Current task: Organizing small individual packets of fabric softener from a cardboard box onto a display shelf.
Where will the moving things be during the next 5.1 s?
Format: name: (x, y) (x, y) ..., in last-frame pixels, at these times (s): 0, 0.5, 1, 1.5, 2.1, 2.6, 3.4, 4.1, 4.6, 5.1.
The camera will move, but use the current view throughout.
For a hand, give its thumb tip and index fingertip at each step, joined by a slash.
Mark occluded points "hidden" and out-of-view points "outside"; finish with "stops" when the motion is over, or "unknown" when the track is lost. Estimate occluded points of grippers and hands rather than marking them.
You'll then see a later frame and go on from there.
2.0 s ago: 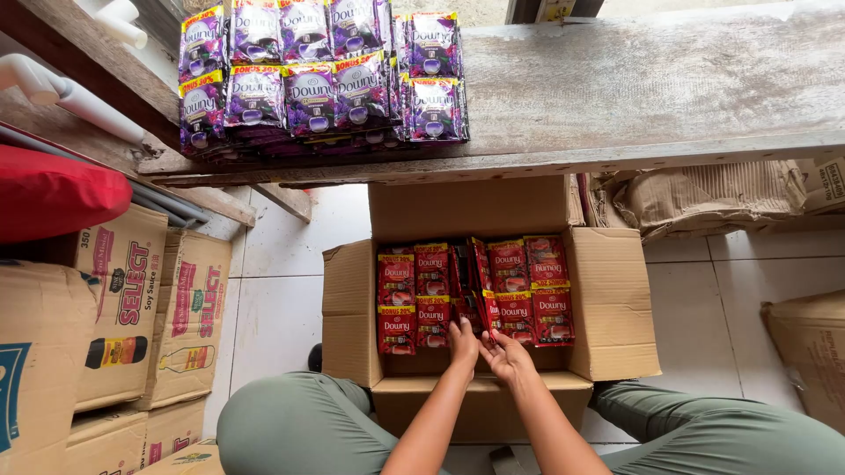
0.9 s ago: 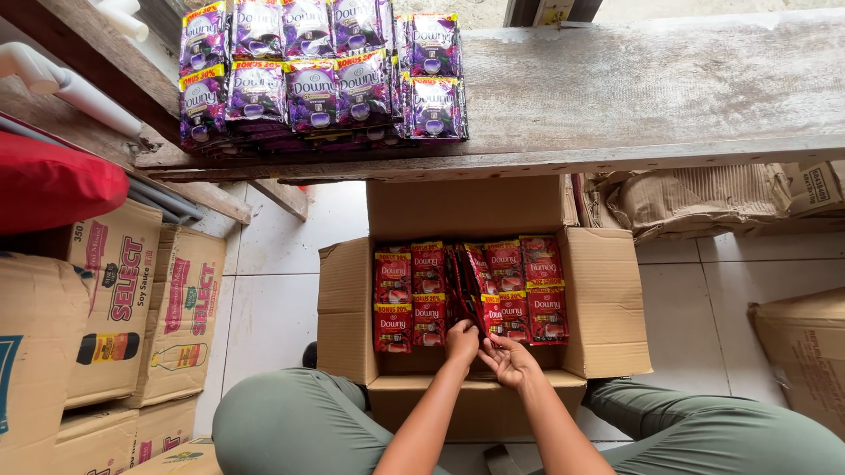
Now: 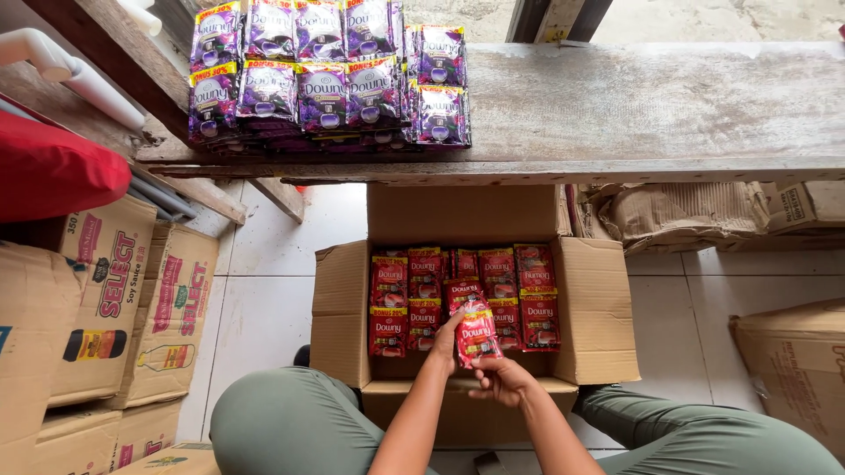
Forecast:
bundle of red Downy sachets: (471, 322) (470, 315) (500, 340) (504, 346) (565, 240) (502, 98) (489, 77) (482, 83) (480, 84) (490, 90)
left hand: (463, 308)/(477, 313) (464, 306)/(475, 297) (501, 335)/(495, 315) (506, 357)/(472, 295) (542, 295)/(503, 246) (486, 152)/(476, 147) (493, 150)/(474, 111) (487, 160)/(481, 124) (473, 160)/(477, 126) (439, 236)/(431, 215)
right hand: (476, 361)/(476, 363) (503, 343)/(498, 329) (516, 312)/(497, 314) (512, 318)/(501, 308) (580, 212)/(572, 188) (517, 72)/(508, 71) (478, 74)/(501, 56) (501, 69)/(505, 57) (512, 73)/(508, 67) (560, 211)/(548, 196)

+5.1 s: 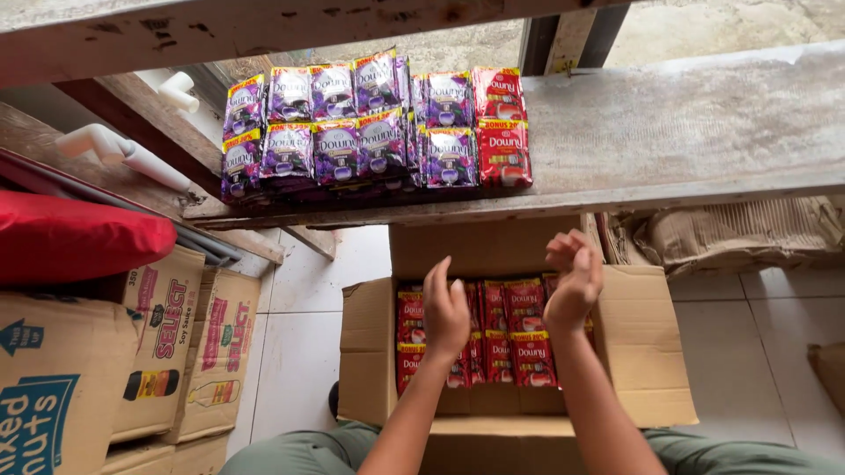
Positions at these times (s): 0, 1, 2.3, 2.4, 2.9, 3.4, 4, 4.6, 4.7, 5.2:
bundle of red Downy sachets: hidden (457, 346) (467, 369) (465, 369) (465, 369) (530, 338) (547, 142) (539, 124) (539, 126) (547, 122)
left hand: (455, 280)/(447, 258) (449, 360)/(434, 349) (452, 366)/(442, 367) (451, 366)/(439, 363) (454, 374)/(441, 358) (525, 363)/(498, 326) (541, 167)/(513, 134) (534, 155)/(503, 122) (535, 161)/(510, 128) (549, 174)/(521, 129)
right hand: (587, 249)/(573, 233) (467, 364)/(469, 351) (482, 367)/(475, 364) (480, 364)/(473, 362) (479, 348)/(472, 339) (556, 319)/(547, 294) (571, 118)/(561, 99) (553, 98)/(556, 85) (550, 100)/(558, 84) (566, 116)/(572, 97)

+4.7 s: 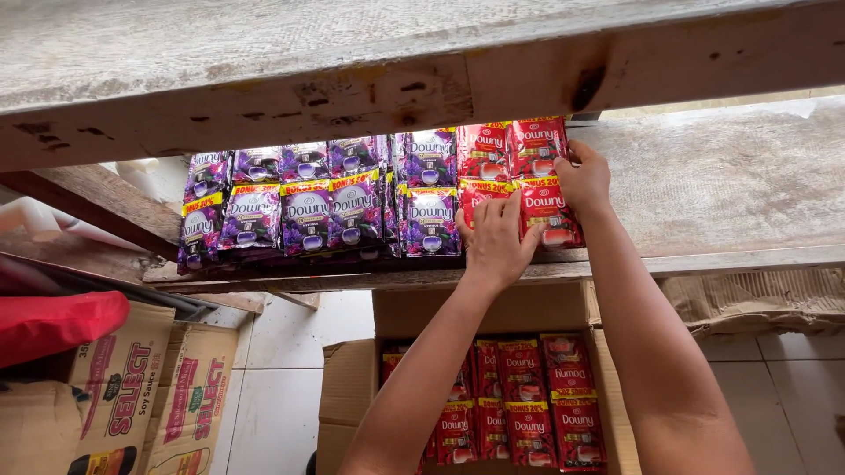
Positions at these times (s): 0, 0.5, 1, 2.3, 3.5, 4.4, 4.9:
folded strip of red Downy sachets: (393, 383) (393, 383) (393, 383) (419, 383) (488, 407) (505, 418) (500, 422)
left hand: (543, 230)/(515, 192) (559, 245)/(527, 193) (554, 248)/(511, 191) (404, 402)/(390, 394) (444, 417)/(434, 409) (472, 457)/(466, 433) (469, 435)/(461, 421)
right hand: (558, 158)/(567, 140) (577, 179)/(582, 156) (558, 197)/(577, 163) (455, 411)/(449, 399) (480, 438)/(472, 437) (505, 431)/(499, 433) (496, 440)/(498, 426)

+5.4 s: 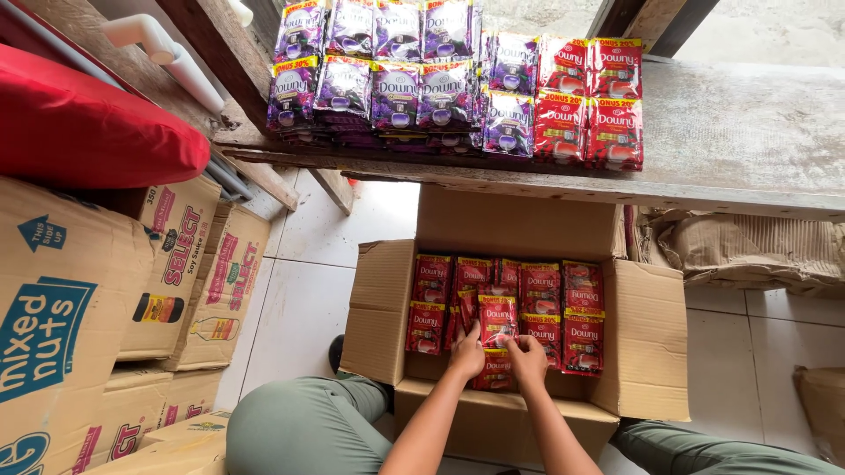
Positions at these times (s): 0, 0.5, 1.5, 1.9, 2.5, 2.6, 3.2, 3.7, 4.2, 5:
folded strip of red Downy sachets: (495, 340) (527, 325) (532, 301) (502, 315) (501, 309) (503, 309) (448, 292) (417, 288) (518, 320) (532, 334)
left hand: (478, 340)/(470, 314) (498, 322)/(480, 302) (486, 270)/(492, 286) (429, 277)/(495, 258) (473, 262)/(484, 252) (481, 266)/(491, 251) (389, 221)/(428, 198) (278, 220)/(315, 182) (449, 260)/(502, 258) (501, 293)/(544, 290)
right hand: (508, 340)/(519, 339) (557, 323)/(551, 318) (598, 253)/(572, 246) (514, 273)/(509, 260) (502, 309)/(488, 285) (502, 302)/(487, 288) (497, 354)/(481, 329) (531, 351)/(520, 346) (599, 337)/(585, 324) (574, 278)/(580, 254)

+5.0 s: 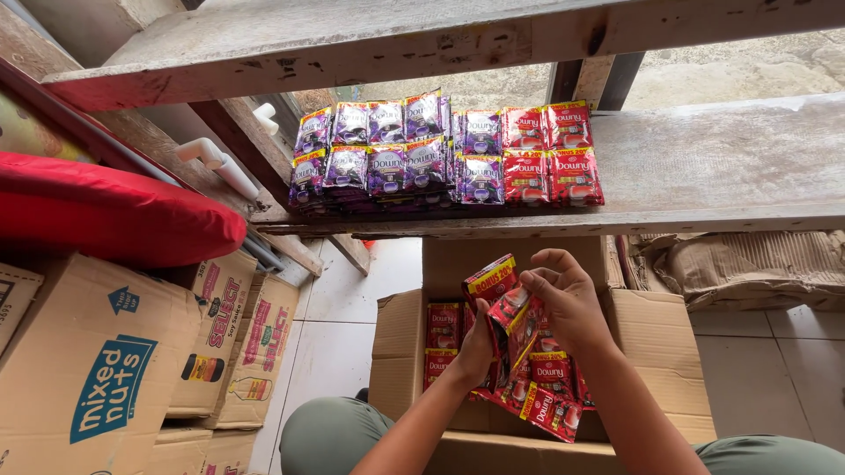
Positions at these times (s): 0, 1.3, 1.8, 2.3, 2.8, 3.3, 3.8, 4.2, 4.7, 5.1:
folded strip of red Downy sachets: (511, 330) (526, 325) (431, 297) (396, 311) (509, 318) (524, 341) (500, 328) (524, 316) (632, 226) (635, 165)
left hand: (483, 300)/(525, 300) (545, 342)/(547, 325) (395, 270)/(424, 237) (310, 267)/(317, 232) (483, 301)/(505, 292) (499, 313)/(541, 304) (480, 302)/(508, 295) (514, 278)/(523, 269) (640, 191)/(637, 184) (634, 180)/(623, 171)
right hand: (529, 278)/(534, 261) (548, 277)/(560, 260) (496, 382)/(484, 361) (530, 358)/(527, 359) (570, 296)/(563, 286) (527, 291)/(529, 261) (536, 296)/(521, 280) (553, 302)/(533, 292) (675, 202)/(654, 192) (658, 136)/(649, 131)

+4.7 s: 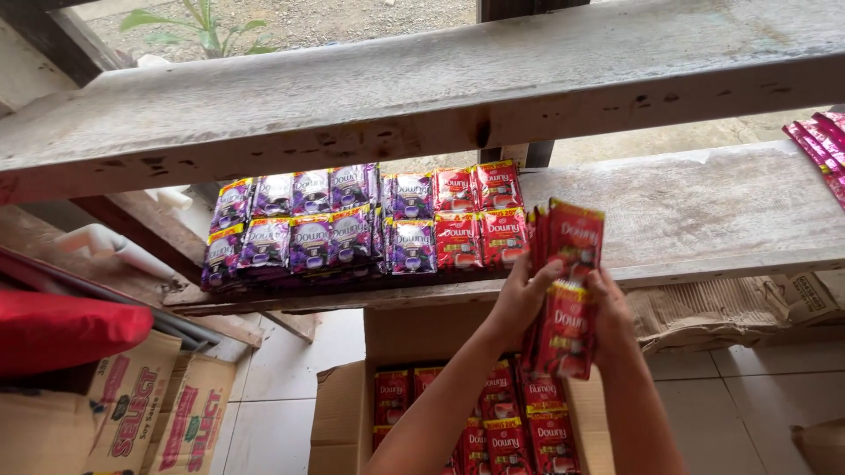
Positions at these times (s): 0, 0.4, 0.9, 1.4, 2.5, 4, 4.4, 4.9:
folded strip of red Downy sachets: (565, 286) (565, 218) (555, 216) (550, 213) (560, 201) stops
left hand: (557, 266)/(557, 254) (557, 245)/(547, 233) (550, 252)/(532, 227) (574, 272)/(552, 241) (460, 351)/(466, 340) (447, 430)/(416, 418) (451, 429)/(438, 434) (431, 430)/(430, 433)
right hand: (595, 273)/(576, 260) (578, 196)/(569, 188) (556, 194)/(561, 183) (588, 197)/(581, 185) (578, 322)/(570, 314) (458, 440)/(454, 431) (461, 435)/(456, 434) (460, 429)/(453, 441)

